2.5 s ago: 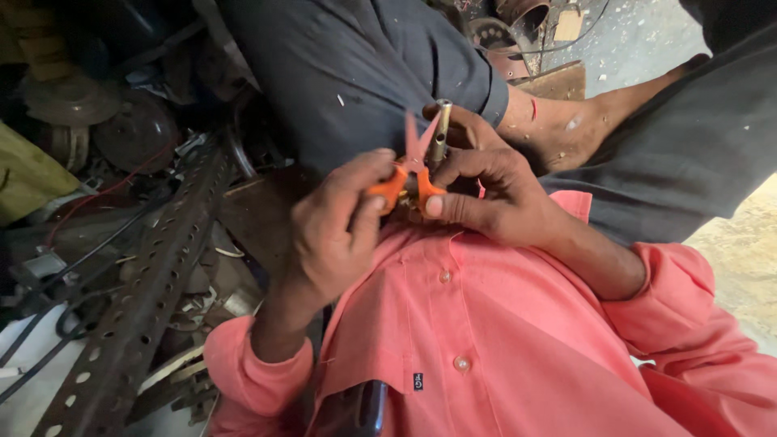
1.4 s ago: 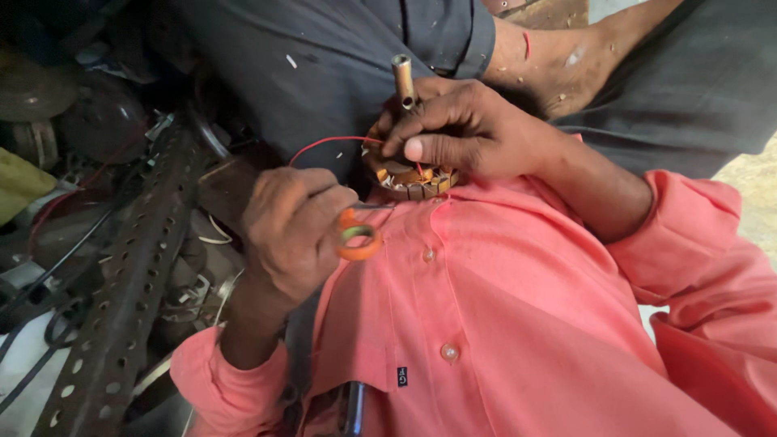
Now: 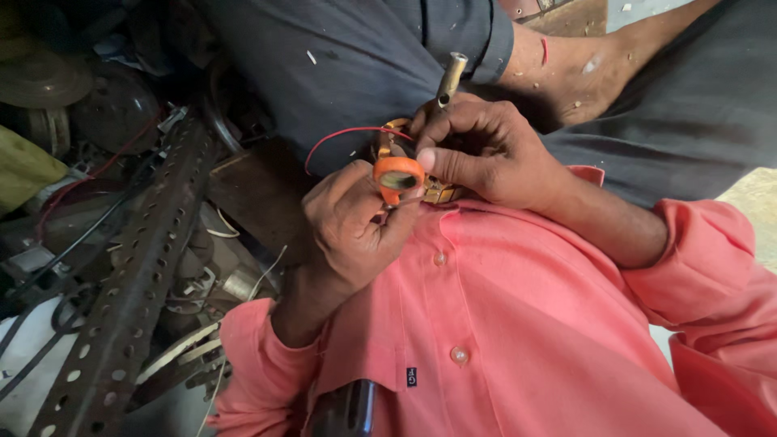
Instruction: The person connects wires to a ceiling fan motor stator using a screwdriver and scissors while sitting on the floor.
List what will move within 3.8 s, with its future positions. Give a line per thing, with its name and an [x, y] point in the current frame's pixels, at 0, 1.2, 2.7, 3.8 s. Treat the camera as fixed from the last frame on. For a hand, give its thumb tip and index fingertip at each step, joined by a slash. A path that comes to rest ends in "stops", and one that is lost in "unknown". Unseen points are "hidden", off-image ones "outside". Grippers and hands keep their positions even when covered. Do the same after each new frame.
orange-handled scissors: [391, 194] [381, 204] [387, 164] [369, 202]
fan motor stator with metal shaft: [421, 161] [424, 163] [438, 165] [431, 159]
left hand: [421, 191]/[402, 191] [378, 198]/[381, 183] [416, 178]/[418, 178] [369, 185]/[382, 171]
right hand: [422, 163]/[418, 157] [426, 174]/[423, 167] [429, 177]/[428, 169] [443, 189]/[435, 166]

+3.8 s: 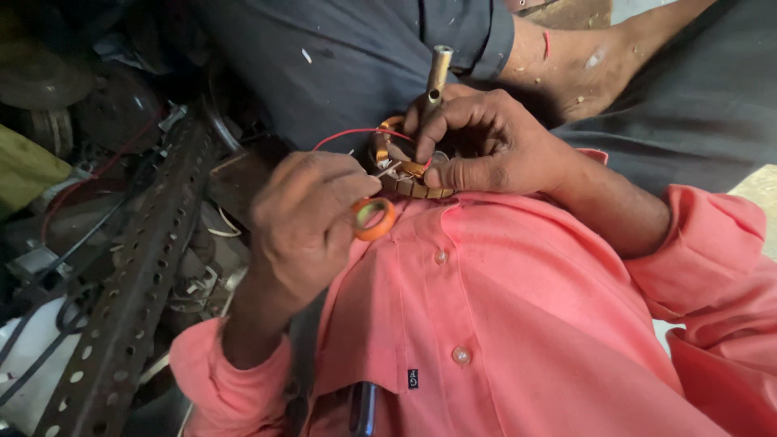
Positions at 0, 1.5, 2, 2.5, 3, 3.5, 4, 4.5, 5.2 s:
orange-handled scissors: [354, 204] [359, 221] [364, 218] [357, 221] [356, 215] [362, 212] [354, 217] [358, 210] [352, 214]
fan motor stator with metal shaft: [418, 158] [424, 194] [422, 193] [423, 191] stops
left hand: [354, 187]/[365, 172] [400, 239]/[406, 211] [408, 231]/[415, 210] [402, 228]/[410, 206] [400, 231]/[407, 213] [404, 230]/[412, 206] [400, 227]/[409, 203] stops
right hand: [430, 188]/[421, 165] [459, 219]/[431, 208] [447, 223]/[419, 217] [451, 214]/[422, 204] [445, 218]/[418, 208] [447, 213]/[418, 206] [447, 216]/[415, 205] [440, 213]/[413, 204] [439, 212]/[416, 201]

